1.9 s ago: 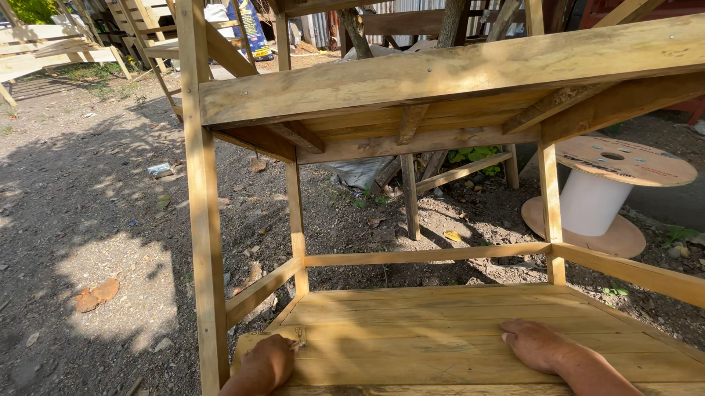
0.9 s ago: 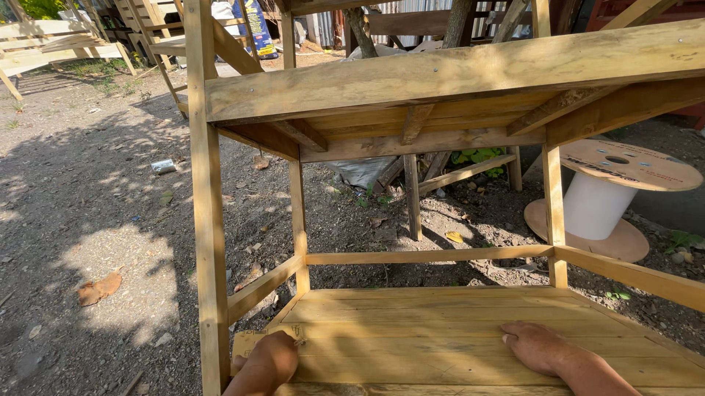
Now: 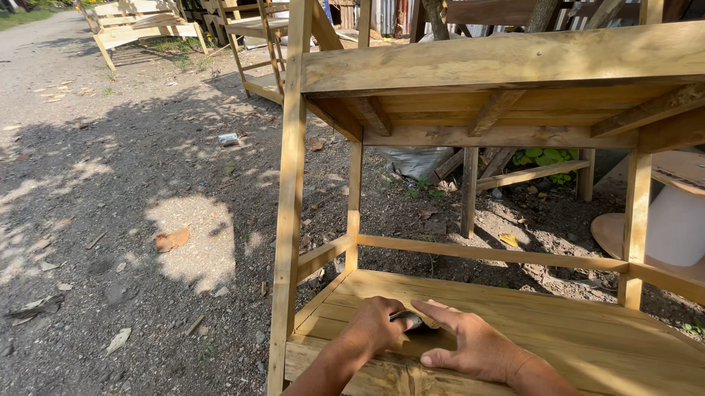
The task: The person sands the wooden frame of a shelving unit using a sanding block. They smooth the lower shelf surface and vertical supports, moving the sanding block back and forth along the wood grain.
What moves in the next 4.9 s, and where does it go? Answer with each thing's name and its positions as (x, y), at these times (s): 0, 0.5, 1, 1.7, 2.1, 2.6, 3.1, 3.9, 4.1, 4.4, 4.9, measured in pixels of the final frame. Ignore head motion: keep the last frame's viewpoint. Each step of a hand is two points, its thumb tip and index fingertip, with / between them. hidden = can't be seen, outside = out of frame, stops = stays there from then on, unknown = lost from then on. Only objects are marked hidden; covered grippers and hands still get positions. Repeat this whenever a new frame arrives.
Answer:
folded tan and black sandpaper: (410, 321) (368, 337) (321, 316) (326, 316) (318, 315) (314, 317) (312, 317) (313, 321) (313, 319) (312, 318) (320, 317)
left hand: (410, 323)/(407, 319) (376, 338)/(357, 319) (302, 309)/(272, 274) (297, 305)/(275, 279) (279, 303)/(283, 290) (277, 303)/(285, 291) (279, 306)/(278, 289) (270, 308)/(283, 295) stops
right hand: (433, 349)/(427, 301) (382, 339)/(374, 333) (330, 319)/(320, 312) (319, 314)/(316, 312) (317, 317)/(312, 318) (314, 318)/(309, 317) (313, 317)/(309, 314) (311, 322)/(300, 323) (312, 320)/(301, 322) (310, 320)/(297, 319) (307, 325)/(304, 324)

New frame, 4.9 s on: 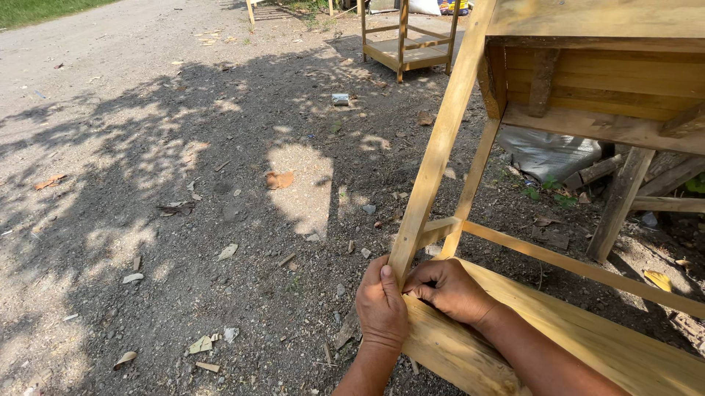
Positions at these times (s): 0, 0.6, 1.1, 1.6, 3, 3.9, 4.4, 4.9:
folded tan and black sandpaper: (423, 290) (424, 291) (425, 292) (424, 294) (417, 281) (416, 285) (415, 283) (442, 304)
right hand: (408, 294)/(404, 292) (410, 295)/(405, 292) (413, 297)/(405, 293) (409, 297)/(404, 295) (413, 285)/(408, 284) (409, 293)/(404, 290) (410, 301)/(404, 298) (437, 313)/(431, 305)

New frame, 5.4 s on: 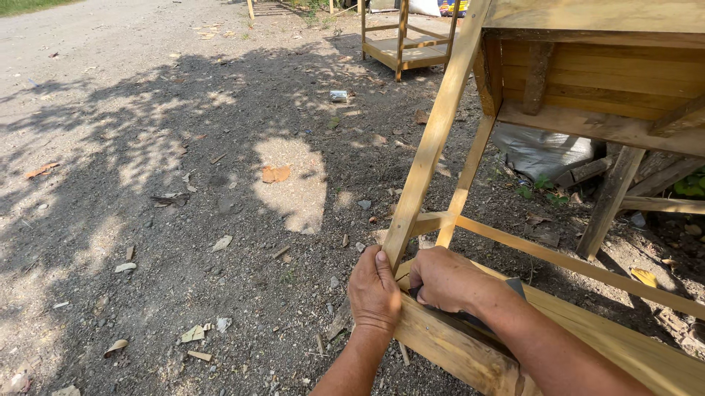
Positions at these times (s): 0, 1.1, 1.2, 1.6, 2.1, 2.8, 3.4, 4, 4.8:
folded tan and black sandpaper: (441, 304) (432, 295) (424, 291) (465, 308) (413, 276) (533, 324) (601, 358) (624, 371) (639, 382)
left hand: (380, 251)/(384, 253) (381, 250)/(385, 254) (381, 250)/(385, 255) (381, 250)/(386, 252) (380, 250)/(383, 251) (388, 258)/(369, 228) (464, 315)/(461, 312) (517, 326)/(505, 316) (508, 329)/(505, 321)
right hand: (421, 297)/(414, 291) (426, 297)/(419, 293) (418, 293)/(411, 290) (454, 315)/(449, 309) (411, 288)/(408, 288) (516, 348)/(505, 340) (587, 393)/(575, 385) outside outside

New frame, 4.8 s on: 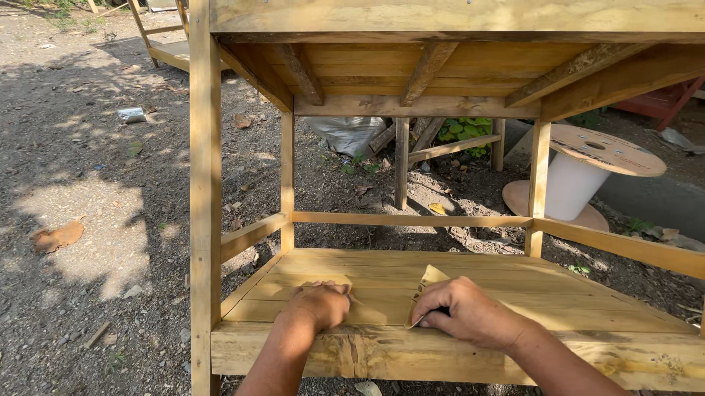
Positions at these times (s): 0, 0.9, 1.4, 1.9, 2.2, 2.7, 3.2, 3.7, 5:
folded tan and black sandpaper: (427, 293) (509, 293) (539, 293) (492, 291) (514, 291) (546, 267) (544, 248) (539, 311) (556, 285)
left hand: (349, 295)/(348, 289) (417, 295)/(416, 297) (415, 295)/(413, 292) (408, 296)/(410, 290) (411, 298)/(410, 287) (524, 290)/(522, 255) (529, 271)/(521, 252) (537, 329)/(529, 301) (619, 315)/(628, 314)
right hand: (420, 324)/(409, 320) (511, 323)/(501, 322) (541, 320)/(533, 319) (489, 322)/(481, 319) (502, 317)/(496, 314) (541, 276)/(536, 272) (586, 262)/(579, 248) (620, 262)/(613, 250) (625, 261)/(602, 262)

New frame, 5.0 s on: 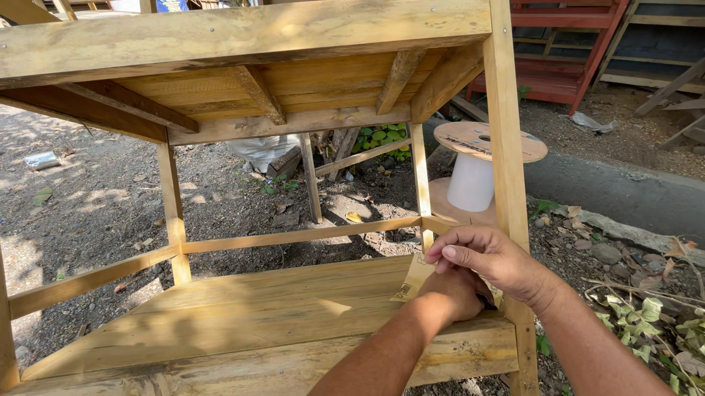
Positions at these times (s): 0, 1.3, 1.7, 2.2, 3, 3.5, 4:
folded tan and black sandpaper: (424, 279) (419, 271) (419, 272) (418, 275) (422, 275) (460, 287) (454, 287)
left hand: (475, 301)/(486, 298) (474, 289)/(477, 278) (480, 294)/(483, 288) (480, 291)/(485, 281) (470, 298)/(481, 295) (459, 306)/(476, 303) (457, 306)/(472, 299)
right hand: (446, 250)/(434, 254) (441, 254)/(432, 257) (440, 255)/(432, 258) (439, 256)/(429, 258) (439, 252)/(429, 259) (447, 236)/(429, 253) (445, 235)/(427, 249)

